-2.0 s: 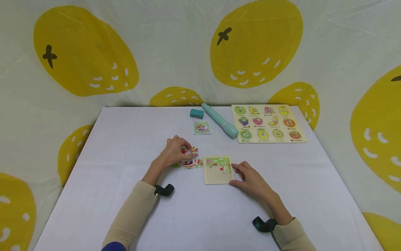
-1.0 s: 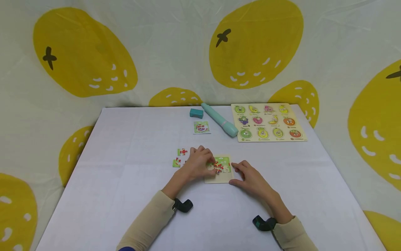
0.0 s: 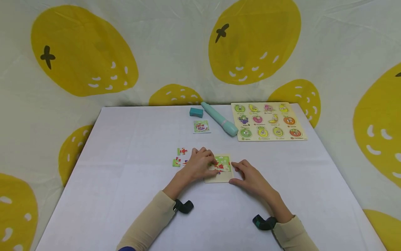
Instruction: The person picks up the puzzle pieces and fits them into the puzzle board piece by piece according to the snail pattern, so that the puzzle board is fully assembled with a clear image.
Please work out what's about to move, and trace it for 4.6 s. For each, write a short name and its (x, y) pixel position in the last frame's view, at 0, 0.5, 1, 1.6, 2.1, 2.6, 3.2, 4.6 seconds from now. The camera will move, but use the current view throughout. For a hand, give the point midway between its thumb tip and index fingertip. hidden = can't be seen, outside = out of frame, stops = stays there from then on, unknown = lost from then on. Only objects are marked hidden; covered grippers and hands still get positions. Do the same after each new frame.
green and red edge puzzle piece: (182, 151) (182, 151) (182, 151) (182, 151) (182, 151) (182, 151) (182, 149) (192, 153)
left hand: (221, 169) (223, 169) (224, 167) (207, 156) (190, 150) (185, 151) (184, 150) (192, 155)

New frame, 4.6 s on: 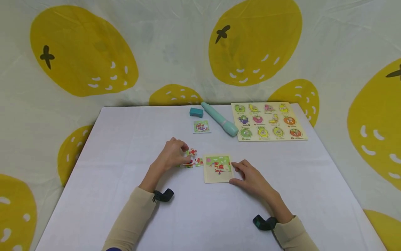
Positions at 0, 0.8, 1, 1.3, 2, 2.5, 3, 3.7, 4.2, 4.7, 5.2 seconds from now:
green and red edge puzzle piece: (192, 153) (212, 166) stops
left hand: (192, 155) (211, 167) (213, 168) (213, 169) (214, 169) (215, 170) (217, 171) (201, 159) (184, 156) (193, 159) (202, 164)

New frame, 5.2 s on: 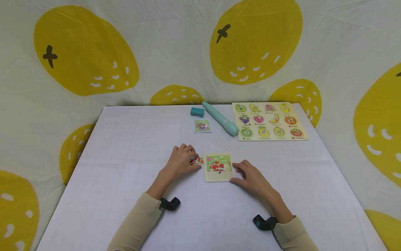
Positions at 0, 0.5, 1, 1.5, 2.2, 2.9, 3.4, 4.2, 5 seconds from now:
green corner puzzle piece with orange-red marks: (199, 161) (198, 162) (199, 162) (204, 163) (222, 171) (226, 174) stops
left hand: (202, 163) (201, 164) (201, 164) (206, 166) (224, 173) (230, 176) (231, 176) (218, 168) (194, 162)

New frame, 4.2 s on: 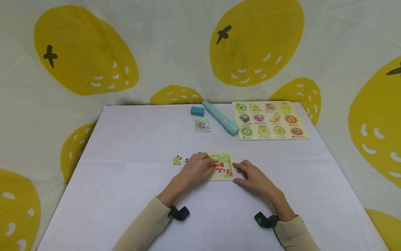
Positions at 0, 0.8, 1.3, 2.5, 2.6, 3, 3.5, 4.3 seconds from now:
purple, red and white edge puzzle piece: (186, 160) (186, 160) (190, 162) (201, 165) (204, 166) (215, 171) (220, 172) (222, 173)
left hand: (218, 167) (194, 162) (192, 163) (203, 167) (206, 168) (216, 173) (223, 176) (224, 178)

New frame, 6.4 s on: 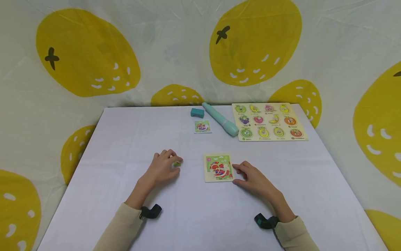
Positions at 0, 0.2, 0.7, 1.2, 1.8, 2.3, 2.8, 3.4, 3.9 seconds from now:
green corner puzzle piece with red tip: (177, 164) (177, 164) (177, 164) (179, 165) (191, 167) (205, 171) (211, 174) stops
left hand: (184, 166) (183, 165) (183, 165) (183, 167) (196, 169) (209, 173) (215, 177) stops

